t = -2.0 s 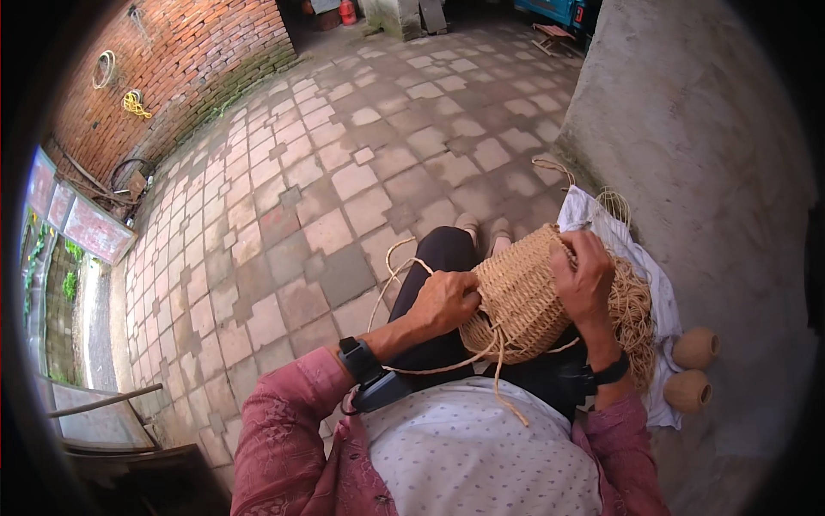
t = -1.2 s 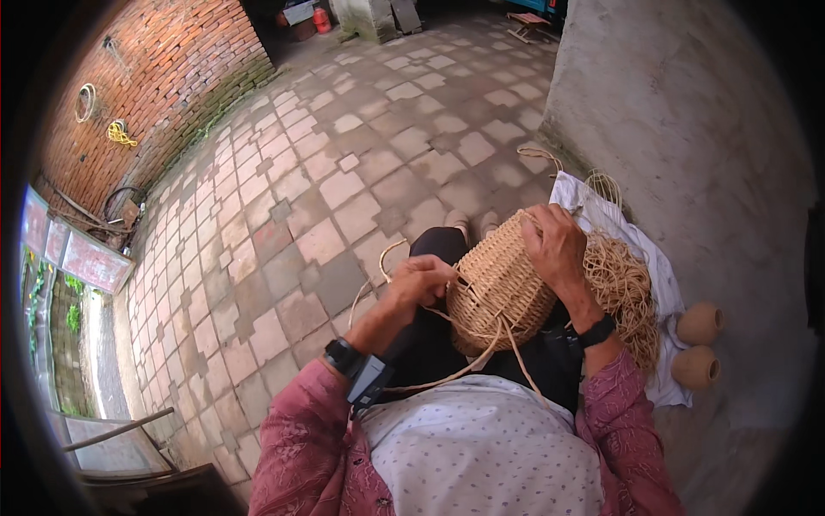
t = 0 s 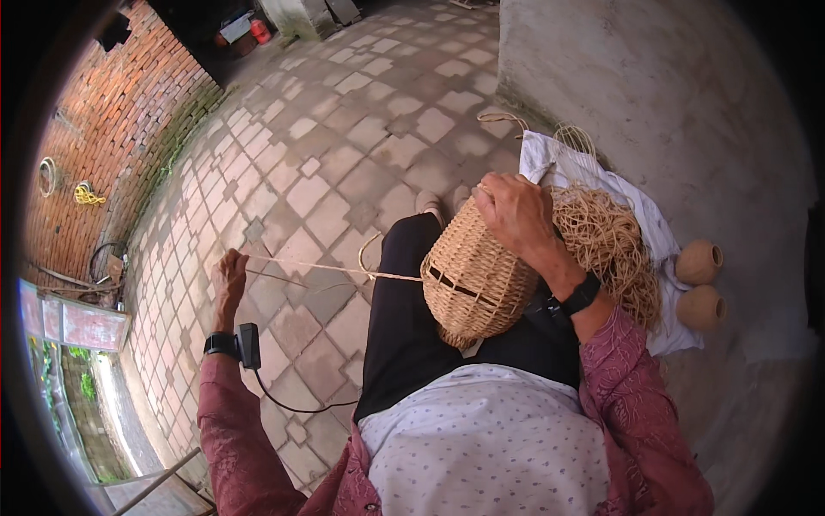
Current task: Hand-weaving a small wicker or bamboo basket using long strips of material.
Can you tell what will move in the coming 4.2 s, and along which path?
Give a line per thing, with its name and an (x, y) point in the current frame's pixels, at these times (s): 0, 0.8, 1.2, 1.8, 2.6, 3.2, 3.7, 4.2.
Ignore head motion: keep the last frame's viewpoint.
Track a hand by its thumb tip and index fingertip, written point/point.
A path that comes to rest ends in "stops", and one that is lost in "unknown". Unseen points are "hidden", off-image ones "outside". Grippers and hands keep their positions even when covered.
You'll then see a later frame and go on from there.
woven wicker basket: (477, 273) (469, 266) (471, 266) (471, 263) (470, 261) stops
long tan weaving strand: (329, 268) (273, 315) (269, 343) stops
short tan weaving strand: hidden hidden (397, 228) (410, 295) (434, 289) (378, 265) (396, 230) (382, 220)
left hand: (239, 260)/(236, 266) (421, 263)/(419, 276) (405, 256)/(404, 261) (416, 252)/(425, 257) (431, 263)/(421, 264) (333, 244)/(339, 243) (386, 230)/(397, 230) (385, 229)/(392, 231)
right hand: (473, 192)/(484, 191) (493, 195)/(492, 185) (496, 195)/(494, 177) (497, 195)/(495, 177) (486, 193)/(485, 177) (487, 189)/(493, 183) stops

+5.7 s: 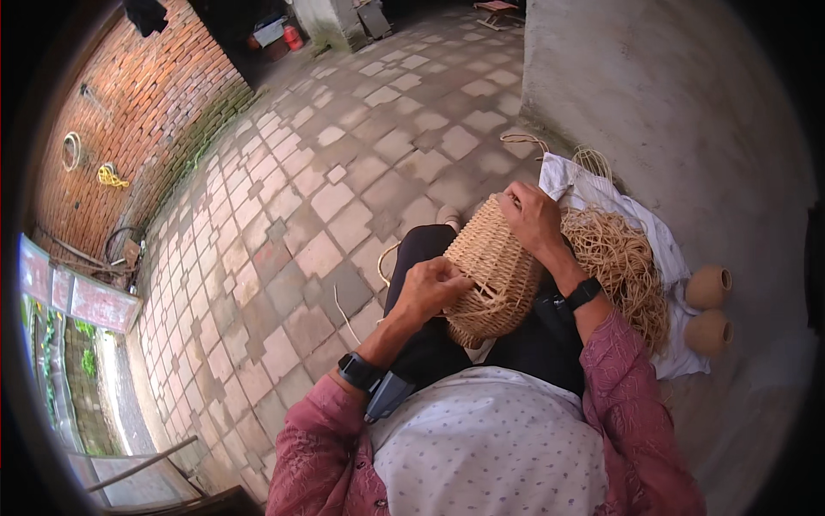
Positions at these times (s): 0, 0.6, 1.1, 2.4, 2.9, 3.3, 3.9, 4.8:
short tan weaving strand: (477, 289) (418, 274) (450, 250) (443, 271) (419, 262) (454, 274) (461, 290) (432, 270)
left hand: (460, 279)/(451, 283) (399, 250)/(406, 257) (449, 266)/(450, 272) (435, 269)/(437, 275) (421, 267)/(424, 272) (455, 270)/(452, 274) (451, 281)/(450, 290) (429, 274)/(424, 278)
right hand: (500, 195)/(511, 201) (513, 201)/(518, 206) (527, 204)/(528, 206) (502, 201)/(515, 207) (508, 202)/(516, 206) (516, 205)/(520, 207) (513, 203)/(519, 207) (535, 277)/(533, 274)

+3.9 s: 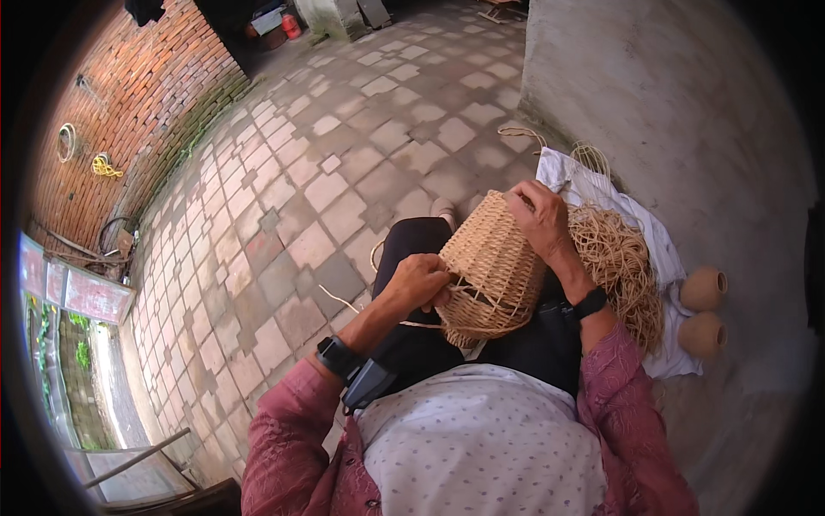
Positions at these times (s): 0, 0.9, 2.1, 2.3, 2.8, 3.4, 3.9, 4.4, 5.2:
short tan weaving strand: (454, 286) (424, 264) hidden hidden hidden hidden hidden hidden hidden
left hand: (443, 277)/(442, 285) (421, 268)/(416, 273) (438, 265)/(439, 271) (445, 268)/(444, 273) (462, 270)/(457, 276) (448, 271)/(446, 265) (461, 278)/(460, 277) (438, 276)/(436, 281) (424, 256)/(423, 237)
right hand: (509, 199)/(515, 202) (531, 275)/(528, 272) (512, 224)/(512, 201) (522, 231)/(520, 204) (471, 280)/(476, 275) (492, 283)/(492, 279) (482, 284)/(485, 284) (535, 221)/(540, 210) (495, 202)/(507, 191)

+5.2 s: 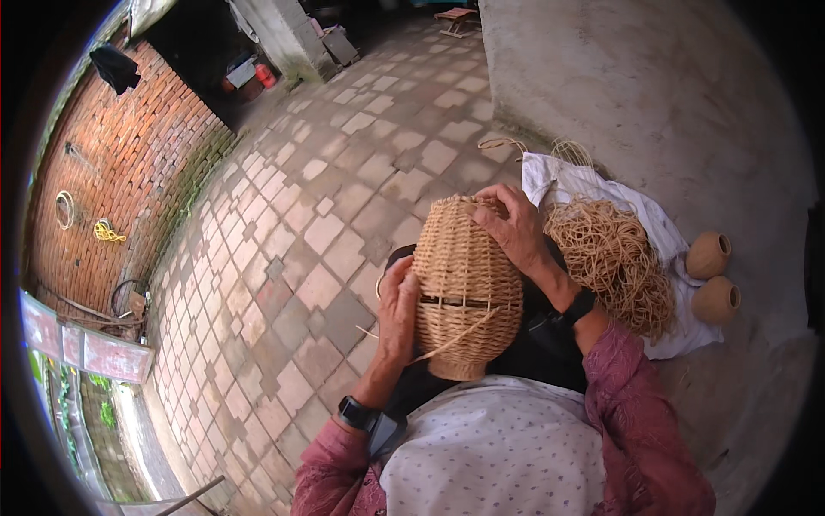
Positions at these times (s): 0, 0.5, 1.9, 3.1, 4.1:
long tan weaving strand: (436, 351) (432, 338) (389, 327) (418, 311) (381, 332)
left hand: (413, 276)/(412, 259) (429, 343)/(424, 322) (472, 296)/(474, 289) (401, 293)/(396, 276) (457, 294)/(459, 288)
right hand: (468, 214)/(482, 201) (479, 219)/(479, 202) (493, 293)/(488, 282) (493, 247)/(487, 240) (482, 289)/(485, 288)

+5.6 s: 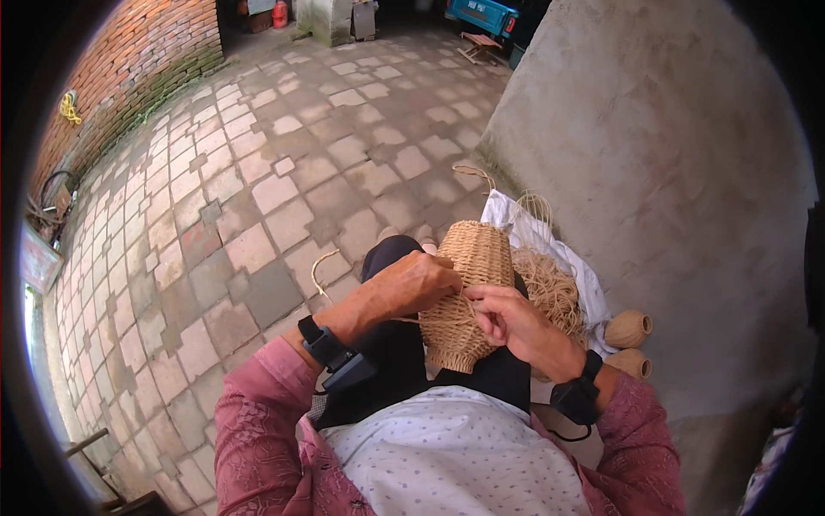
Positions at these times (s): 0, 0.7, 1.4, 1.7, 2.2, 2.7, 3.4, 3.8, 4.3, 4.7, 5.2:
long tan weaving strand: (406, 319) (408, 305) (408, 374) (399, 375) (392, 383) (403, 281) (406, 299) (432, 298) (416, 300) (358, 309) (406, 311)
left hand: (448, 294)/(455, 289) (405, 295)/(405, 288) (413, 304)/(409, 299) (364, 294)/(369, 284) (374, 294)/(373, 290) (405, 303)/(409, 295) (392, 295)/(394, 277) (409, 300)/(404, 297) (412, 300)/(408, 297) (450, 303)/(448, 301) (439, 287)/(445, 277)
right hand: (478, 305)/(461, 297) (499, 225)/(502, 213) (475, 232)/(475, 238) (476, 230)/(476, 236) (477, 230)/(476, 236) (476, 229)/(476, 235) (496, 251)/(497, 247) (506, 319)/(499, 312) (465, 232)/(470, 226) (483, 232)/(482, 233) (472, 249)/(457, 219)

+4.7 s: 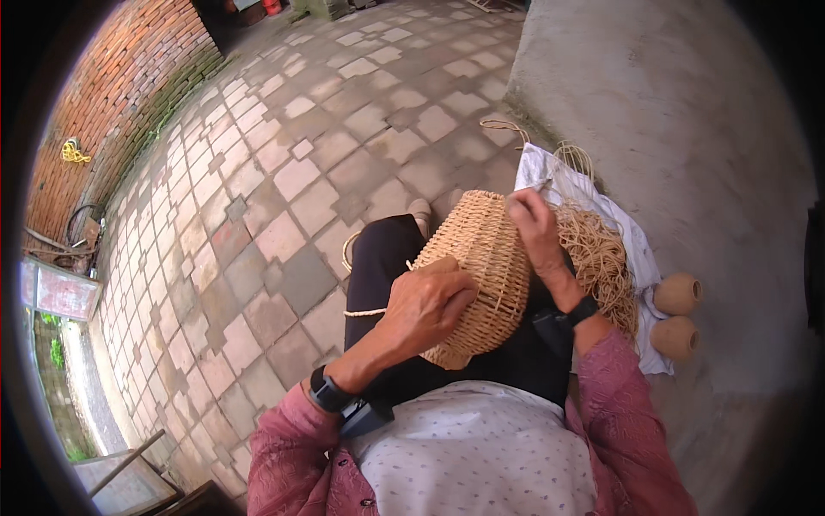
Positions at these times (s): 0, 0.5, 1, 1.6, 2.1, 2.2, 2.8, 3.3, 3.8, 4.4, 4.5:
woven wicker basket: (473, 277) (480, 293) (476, 288) stops
long tan weaving strand: (367, 312) (405, 325) (488, 284) (479, 372) (436, 349) (434, 352) (433, 350) (419, 338) (408, 279) (353, 304) (353, 306)
left hand: (468, 297)/(467, 293) (443, 293)/(451, 280) (460, 285)/(458, 277) (467, 315)/(468, 309) (464, 290)/(470, 283) (463, 290)/(471, 283) (464, 289)/(460, 285) (445, 288)/(448, 279) (377, 260)/(374, 248) (248, 298)/(231, 272) (261, 289)/(248, 266)
right hand: (505, 206)/(506, 205) (482, 241)/(465, 202) (514, 290)/(514, 283) (513, 294)/(511, 288) (491, 295)/(487, 287) (491, 296)/(487, 286) (494, 298)/(486, 281) (516, 285)/(517, 261) (534, 274)/(533, 267) (459, 209)/(471, 204) (460, 211)/(472, 208)

